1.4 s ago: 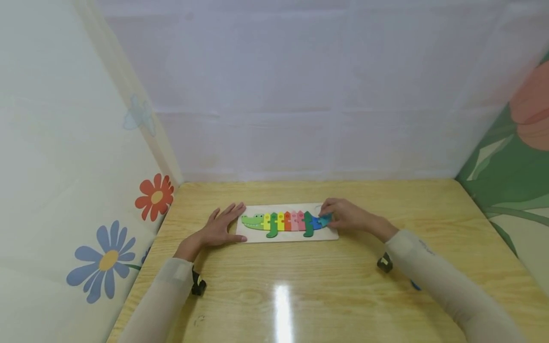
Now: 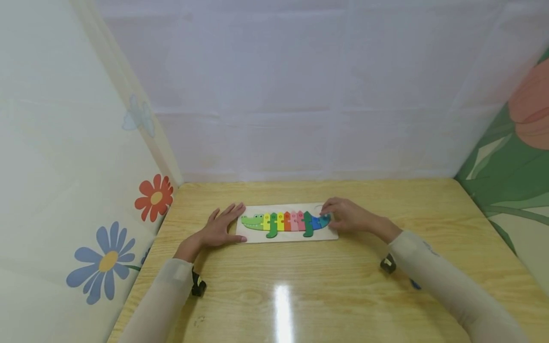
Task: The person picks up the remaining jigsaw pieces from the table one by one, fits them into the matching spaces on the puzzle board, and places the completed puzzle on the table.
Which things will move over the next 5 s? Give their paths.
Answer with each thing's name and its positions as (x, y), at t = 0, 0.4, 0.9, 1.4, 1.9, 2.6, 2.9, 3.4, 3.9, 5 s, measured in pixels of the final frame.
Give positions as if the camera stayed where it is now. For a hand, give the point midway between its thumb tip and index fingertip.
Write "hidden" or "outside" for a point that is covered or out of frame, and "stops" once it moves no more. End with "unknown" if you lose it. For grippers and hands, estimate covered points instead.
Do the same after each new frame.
dark blue tail puzzle piece: (416, 284) (416, 284) (416, 284) (416, 284) (416, 284) (416, 284) (416, 284) (418, 280) (420, 279) (404, 260)
right hand: (316, 221) (322, 222) (335, 224) (347, 229) (362, 237) (379, 254) (386, 260) (394, 272) (400, 279) (388, 265)

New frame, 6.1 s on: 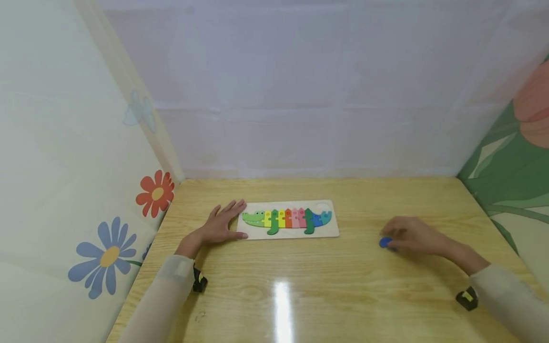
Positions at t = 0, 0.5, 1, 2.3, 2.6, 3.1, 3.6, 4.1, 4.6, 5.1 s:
dark blue tail puzzle piece: (387, 243) (389, 244) (385, 244) (381, 244) (379, 243) (378, 241) (372, 234) (368, 227) (363, 221) (357, 212)
right hand: (375, 241) (382, 238) (377, 244) (370, 246) (368, 246) (366, 244) (360, 237) (357, 230) (353, 222) (346, 215)

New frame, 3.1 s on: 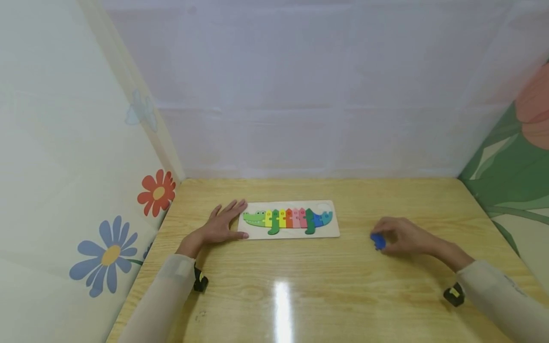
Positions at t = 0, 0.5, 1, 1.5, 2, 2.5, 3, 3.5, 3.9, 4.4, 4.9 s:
dark blue tail puzzle piece: (378, 241) (372, 235) (368, 228) (364, 221) (358, 213) (351, 208) (344, 205) (336, 204) (331, 205) (328, 205) (327, 206)
right hand: (367, 244) (361, 237) (357, 230) (353, 222) (347, 215) (340, 210) (334, 207) (326, 206) (323, 206) (320, 206) (316, 207)

